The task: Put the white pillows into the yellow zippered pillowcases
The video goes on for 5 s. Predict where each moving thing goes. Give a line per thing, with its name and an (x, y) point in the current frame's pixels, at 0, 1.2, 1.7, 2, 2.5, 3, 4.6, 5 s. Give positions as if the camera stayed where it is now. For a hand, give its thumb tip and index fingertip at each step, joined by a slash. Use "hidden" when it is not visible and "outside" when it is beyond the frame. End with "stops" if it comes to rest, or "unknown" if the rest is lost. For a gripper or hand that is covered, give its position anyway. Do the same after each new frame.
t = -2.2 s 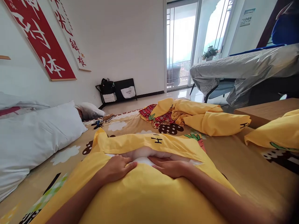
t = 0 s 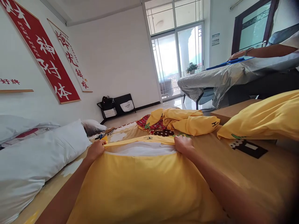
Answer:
yellow zippered pillowcase: (143, 180) (133, 181) (127, 183) (129, 185) (126, 184) (124, 192) (109, 197) (99, 188)
white pillow: (142, 150) (129, 154) (124, 156) (128, 160) (126, 163) (125, 170) (110, 172) (103, 157)
left hand: (102, 148)/(106, 147) (83, 149)/(88, 149) (78, 157)/(85, 154) (77, 166)/(85, 161) (79, 164)/(78, 172) (72, 173)/(76, 172) (55, 160)/(47, 176) (31, 154)/(21, 175)
right hand: (173, 144)/(174, 142) (169, 137)/(163, 134) (163, 135)/(159, 133) unknown

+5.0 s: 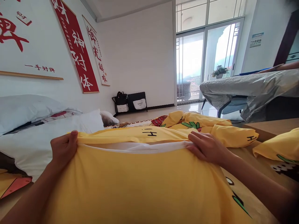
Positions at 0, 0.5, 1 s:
yellow zippered pillowcase: (133, 177) (145, 186) (141, 195)
white pillow: (135, 148) (140, 164) (136, 158)
left hand: (73, 132)/(65, 148) (107, 157)/(102, 168) (177, 175)/(183, 167)
right hand: (188, 141)/(196, 145) (181, 170)/(181, 172) (191, 151)/(186, 150)

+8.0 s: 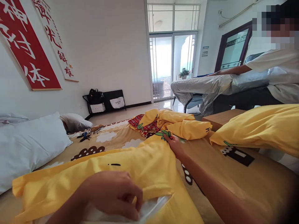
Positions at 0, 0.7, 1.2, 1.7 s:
yellow zippered pillowcase: (105, 167) (108, 188) (58, 172) (38, 217)
white pillow: (121, 217) outside outside hidden
left hand: (139, 196)/(136, 198) (99, 133)/(87, 146) (50, 95)/(36, 115) (105, 29)/(86, 38)
right hand: (162, 134)/(163, 138) (159, 112)/(161, 119) (158, 53)/(165, 69) unknown

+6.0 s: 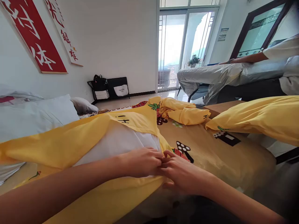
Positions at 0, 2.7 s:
white pillow: (119, 142) (125, 152)
left hand: (155, 168)/(156, 171) (167, 167)/(170, 165)
right hand: (163, 186)/(161, 180) (176, 167)/(174, 171)

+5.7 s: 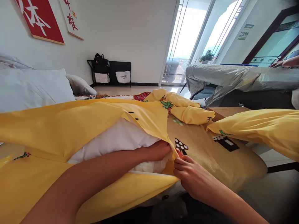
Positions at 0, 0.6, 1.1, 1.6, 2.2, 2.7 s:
white pillow: (121, 139) (118, 146) (116, 144) (120, 146) (118, 143) (117, 143)
left hand: (171, 150)/(172, 151) (159, 170)/(160, 164) (161, 172)/(159, 172) (157, 170)/(163, 169) (161, 166)/(159, 165) (157, 166)/(164, 162)
right hand: (179, 175)/(179, 183) (177, 183)/(180, 191) (178, 184)/(181, 193) (180, 183)/(184, 194) (178, 183)/(181, 192) (178, 181)/(181, 190)

